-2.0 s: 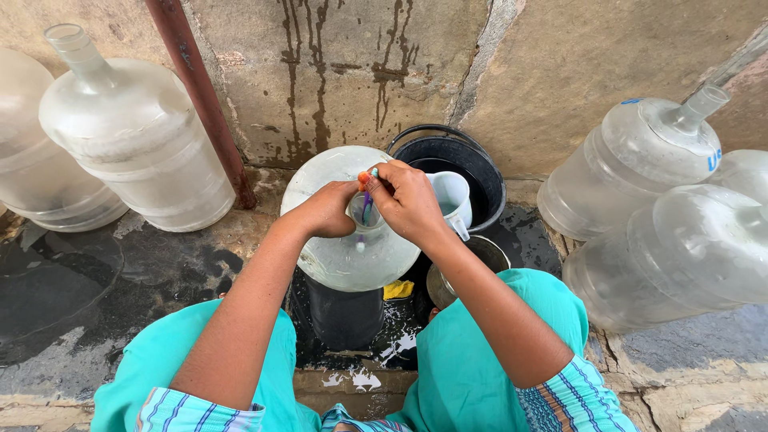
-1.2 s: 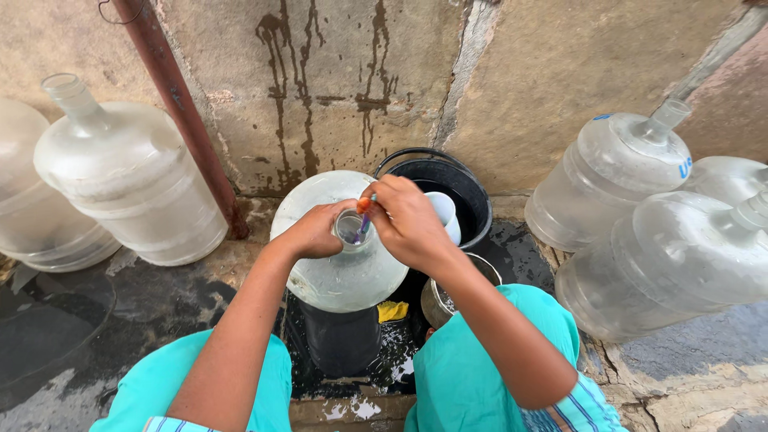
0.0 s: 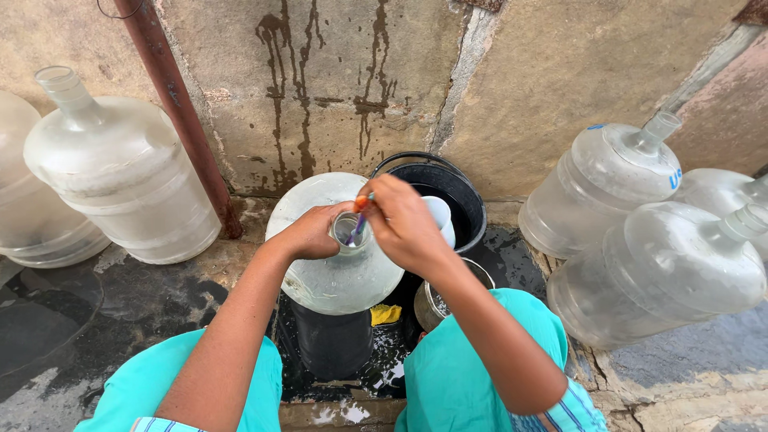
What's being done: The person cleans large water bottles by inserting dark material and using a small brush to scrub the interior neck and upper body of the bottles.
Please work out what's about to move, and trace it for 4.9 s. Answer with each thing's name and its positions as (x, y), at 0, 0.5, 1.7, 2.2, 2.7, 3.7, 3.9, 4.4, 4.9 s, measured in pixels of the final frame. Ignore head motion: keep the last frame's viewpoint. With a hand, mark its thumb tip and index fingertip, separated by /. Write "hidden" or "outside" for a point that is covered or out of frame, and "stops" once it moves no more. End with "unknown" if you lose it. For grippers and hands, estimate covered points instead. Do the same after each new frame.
purple toothbrush: (360, 223) (360, 225) (347, 232) (357, 227) (357, 234) (356, 231) (349, 233) (347, 230) (357, 217)
left hand: (334, 245)/(362, 211) (338, 252)/(359, 208) (338, 267)/(354, 210) (329, 256)/(356, 218) (329, 257)/(356, 220) (333, 255)/(357, 216) (331, 256)/(355, 209) (342, 263)/(354, 232) (335, 257)/(360, 216)
right hand: (367, 206)/(366, 204) (362, 208)/(362, 204) (350, 215)/(352, 218) (370, 212)/(370, 214) (371, 225)/(370, 223) (364, 218)/(364, 215) (354, 230)/(353, 222) (358, 227)/(353, 218) (370, 195)/(358, 209)

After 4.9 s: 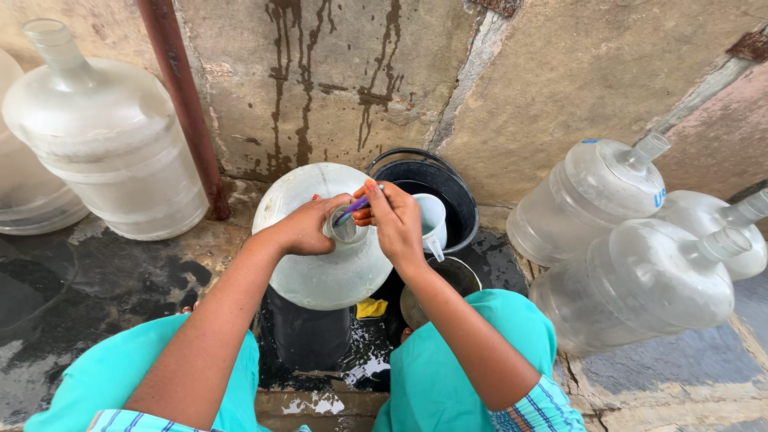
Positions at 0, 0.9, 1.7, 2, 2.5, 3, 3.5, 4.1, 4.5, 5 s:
purple toothbrush: (355, 206) (357, 220) (357, 216) (376, 210) (374, 201) (369, 206) (354, 213) (361, 220) (369, 216) (371, 215)
right hand: (371, 185)/(357, 199) (359, 189)/(359, 206) (366, 194)/(363, 197) (392, 184)/(387, 196) (392, 173)/(382, 180) (372, 182)/(370, 189) (360, 200)/(360, 203) (361, 192)/(362, 203) (380, 189)/(380, 198) (390, 181)/(387, 196)

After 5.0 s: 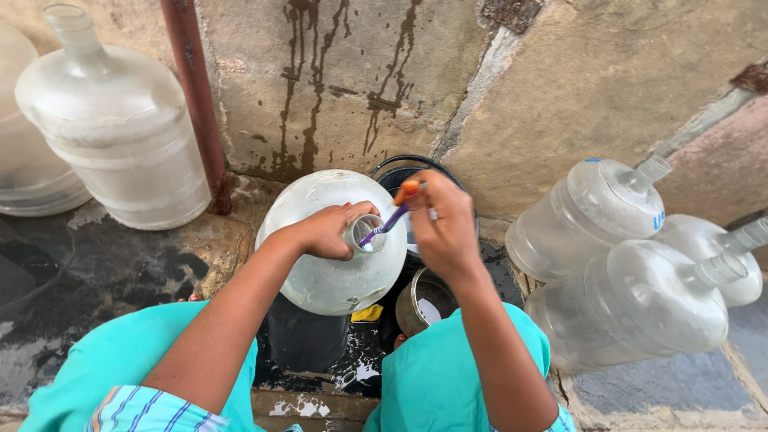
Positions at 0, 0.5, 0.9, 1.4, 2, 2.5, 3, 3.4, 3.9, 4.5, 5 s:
purple toothbrush: (391, 221) (396, 224) (372, 223) (371, 212) (374, 227) (374, 218) (373, 220) (378, 217) (385, 221) (378, 221) (386, 225)
left hand: (347, 253)/(376, 222) (349, 252)/(374, 226) (345, 248)/(376, 214) (364, 246)/(367, 198) (342, 259)/(374, 208) (341, 252)/(367, 213) (338, 242)/(361, 206) (336, 239)/(360, 207) (335, 239)/(362, 206) (335, 238)/(361, 209) (334, 245)/(366, 217)
right hand: (412, 189)/(407, 203) (413, 191)/(408, 208) (375, 199)/(377, 207) (384, 189)/(375, 200) (381, 209)/(379, 211) (390, 191)/(387, 197) (383, 197)/(379, 199) (386, 198)/(384, 202) (397, 202)/(397, 205) (388, 201)/(390, 207) (397, 201)/(398, 214)

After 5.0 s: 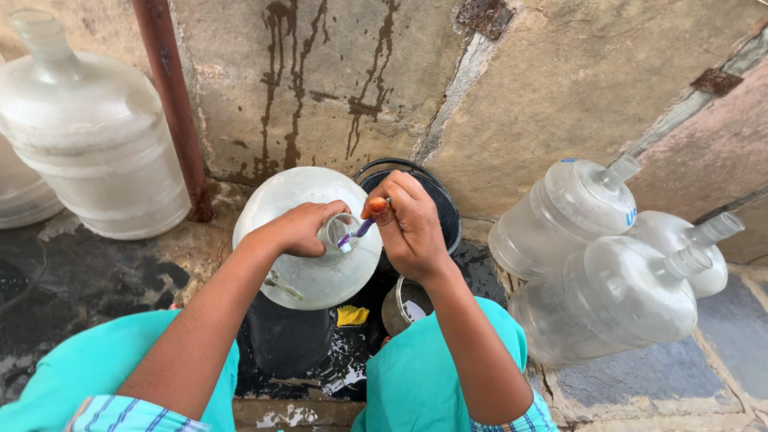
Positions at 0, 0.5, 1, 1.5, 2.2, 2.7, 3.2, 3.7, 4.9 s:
purple toothbrush: (364, 227) (354, 225) (339, 235) (345, 227) (354, 218) (358, 210) (346, 214) (340, 229) (349, 229)
left hand: (316, 249)/(347, 220) (316, 248)/(343, 222) (316, 251)/(346, 217) (325, 250)/(347, 221) (322, 247)/(348, 215) (353, 253)/(350, 202) (322, 256)/(345, 203) (317, 260)/(341, 216) (321, 262)/(347, 217)
right hand: (373, 203)/(375, 215) (369, 205)/(367, 212) (340, 226)/(339, 223) (345, 200)/(349, 211) (365, 188)/(358, 207) (368, 189)/(359, 202) (359, 200)/(350, 205) (346, 219)/(341, 214) (355, 217)/(351, 216)

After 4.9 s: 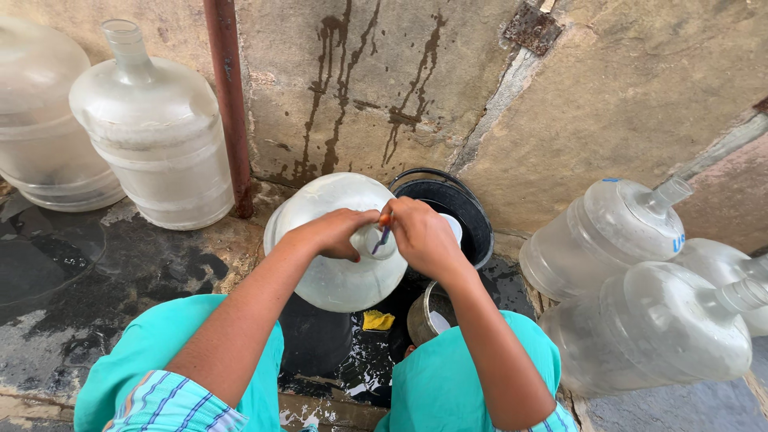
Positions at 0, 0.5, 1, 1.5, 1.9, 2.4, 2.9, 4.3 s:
left hand: (353, 263)/(382, 221) (354, 260)/(378, 219) (346, 258)/(367, 219) (347, 259)/(368, 219) (344, 259)/(367, 223) (344, 254)/(369, 222) (346, 254)/(370, 219) (370, 247)/(377, 204)
right hand: (392, 221)/(388, 220) (393, 202)/(392, 206) (383, 206)/(379, 209) (380, 207)/(377, 210) (392, 217)/(389, 212) (406, 208)/(398, 213) (429, 203)/(411, 214) (389, 216)/(385, 215)

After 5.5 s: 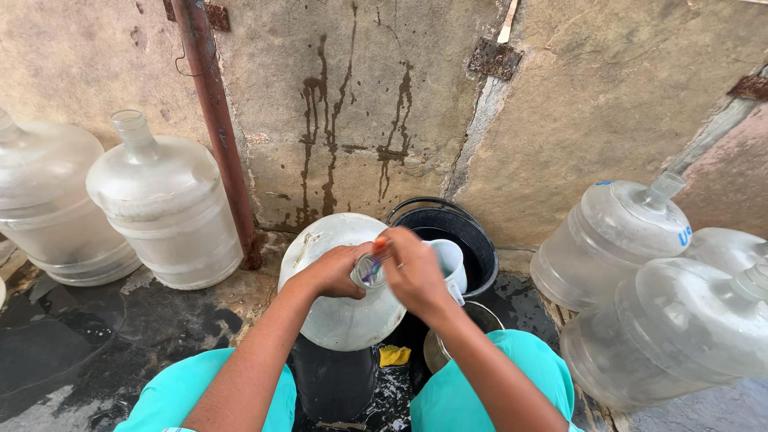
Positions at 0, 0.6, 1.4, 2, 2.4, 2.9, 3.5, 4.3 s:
large translucent water bottle: (342, 283) (346, 284) (341, 282) (335, 281) (331, 283) (328, 281) stops
purple toothbrush: (376, 264) (387, 261) (376, 265) (404, 249) (387, 257) (370, 266) (366, 259) (380, 251)
left hand: (360, 296)/(378, 255) (362, 297)/(376, 261) (363, 294)/(374, 248) (370, 294)/(382, 248) (361, 298)/(376, 254) (358, 297)/(374, 246) (356, 294)/(370, 243) (377, 283)/(359, 231)
right hand: (381, 247)/(380, 243) (397, 235)/(394, 244) (384, 247)/(382, 249) (432, 218)/(417, 232) (396, 233)/(390, 242) (373, 241)/(373, 254) (369, 249)/(366, 253) (393, 234)/(388, 239)

